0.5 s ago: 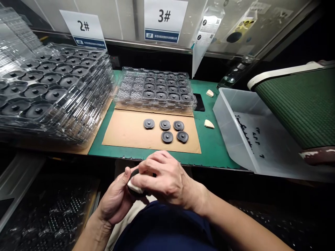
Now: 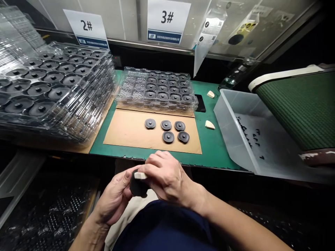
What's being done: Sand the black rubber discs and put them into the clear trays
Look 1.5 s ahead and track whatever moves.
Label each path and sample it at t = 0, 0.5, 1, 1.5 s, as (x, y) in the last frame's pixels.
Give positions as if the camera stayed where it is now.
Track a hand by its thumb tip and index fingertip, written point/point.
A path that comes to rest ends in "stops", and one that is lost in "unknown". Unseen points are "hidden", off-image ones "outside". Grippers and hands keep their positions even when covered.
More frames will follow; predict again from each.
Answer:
cream sanding sponge: (141, 176) (141, 170) (139, 170) (164, 157)
black rubber disc: (138, 185) (135, 169) (137, 180) (135, 170)
left hand: (132, 170)/(142, 169) (136, 177)/(128, 157) (131, 181)/(135, 163) (141, 172)/(136, 155)
right hand: (146, 176)/(142, 175) (141, 173)/(149, 182) (143, 172)/(143, 172) (164, 160)/(159, 162)

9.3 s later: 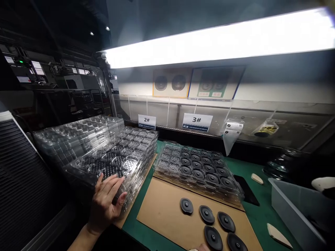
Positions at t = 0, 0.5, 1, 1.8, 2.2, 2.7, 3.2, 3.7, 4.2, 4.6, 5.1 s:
black rubber disc: (186, 206) (186, 206) (186, 206) (184, 215) outside outside outside outside outside outside outside
clear plastic tray: (116, 153) (117, 153) (130, 154) stops
left hand: (123, 191)/(126, 179) (123, 182)/(121, 169) (131, 192)/(127, 178) (192, 218)/(189, 212) outside outside outside outside outside outside outside

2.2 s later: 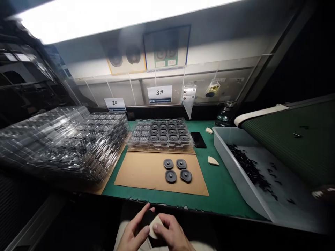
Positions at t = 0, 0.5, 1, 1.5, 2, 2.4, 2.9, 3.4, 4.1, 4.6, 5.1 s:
cream sanding sponge: (155, 227) (167, 195) (150, 215) (150, 218) (152, 203) (149, 207) (149, 216) (152, 211) (148, 210) (150, 207) (147, 215)
black rubber disc: (147, 220) (138, 207) (136, 210) (138, 210) (140, 215) (139, 219) (137, 208) (140, 214) (142, 221) (140, 211) (138, 208)
left hand: (148, 222)/(151, 205) (134, 209)/(137, 194) (135, 216)/(132, 194) (137, 217)/(134, 194) (134, 213)/(135, 195) (131, 207)/(139, 199) (131, 206)/(135, 194) (133, 207)/(140, 197) (137, 209)/(145, 202) (134, 209)/(138, 198) (135, 212)/(134, 196)
right hand: (152, 225)/(156, 233) (165, 196)/(163, 200) (151, 216)/(152, 225) (151, 215)/(152, 224) (151, 210)/(154, 217) (152, 217)/(154, 222) (150, 213)/(156, 222) (152, 213)/(155, 222) (150, 214)/(148, 218) (148, 211)/(152, 220) (146, 211)/(153, 221)

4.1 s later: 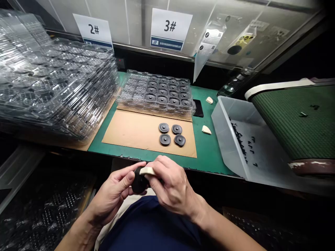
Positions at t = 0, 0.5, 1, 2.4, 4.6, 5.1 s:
cream sanding sponge: (148, 172) (149, 168) (145, 174) (142, 162) hidden hidden
black rubber disc: (140, 180) (138, 171) (137, 168) (136, 174) (81, 39) (35, 94)
left hand: (135, 170)/(143, 163) (131, 170)/(134, 158) (133, 172)/(131, 157) (132, 180)/(131, 158) (79, 28)/(75, 27) (27, 73)/(24, 79)
right hand: (150, 175)/(148, 179) (147, 171)/(150, 179) (144, 171)/(152, 180) (145, 165)/(145, 168) unknown

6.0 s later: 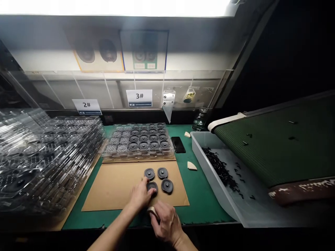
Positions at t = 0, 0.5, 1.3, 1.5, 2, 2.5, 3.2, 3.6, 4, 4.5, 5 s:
cream sanding sponge: (152, 211) (146, 227) (133, 239) (135, 246) (131, 228) (135, 235) (126, 248) (130, 243) outside (130, 235) outside
black rubber disc: (152, 188) (137, 219) (118, 242) (119, 242) (121, 243) (118, 241) outside (116, 236) outside (116, 244) outside
left hand: (153, 186)/(150, 182) (142, 219)/(140, 207) outside/(114, 219) (112, 249)/(116, 220) (112, 238)/(119, 216) (108, 236)/(118, 219) (116, 241)/(130, 231) (106, 242)/(110, 219) (116, 245)/outside (106, 250)/(109, 225) outside
right hand: (154, 215)/(154, 217) (147, 226)/(147, 232) (138, 240)/(135, 244) (136, 243)/(138, 249) (135, 237)/(138, 244) (137, 240)/(139, 247) outside/(130, 250) (131, 242)/outside outside (129, 240)/outside outside

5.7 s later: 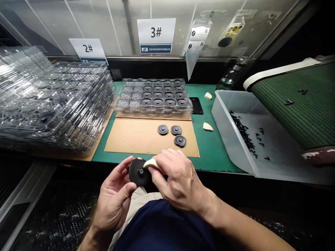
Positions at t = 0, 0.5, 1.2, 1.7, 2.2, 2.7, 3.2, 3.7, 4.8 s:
cream sanding sponge: (151, 164) (142, 188) (150, 163) (148, 163) (142, 170) (164, 151) stops
black rubber disc: (140, 172) (143, 198) (137, 168) (133, 167) (141, 179) (142, 176) (134, 169) hidden (138, 99)
left hand: (134, 178)/(129, 158) (137, 182)/(143, 185) (138, 178)/(127, 155) (133, 178)/(121, 155) (137, 183)/(137, 163) (144, 174)/(143, 160) (136, 156)/(138, 154) unknown
right hand: (154, 169)/(159, 175) (150, 188)/(146, 186) (148, 165)/(160, 174) (149, 167)/(156, 173) (147, 172)/(146, 171) (164, 154)/(159, 154) (164, 153)/(162, 154) (166, 153)/(165, 156) (166, 153)/(166, 156)

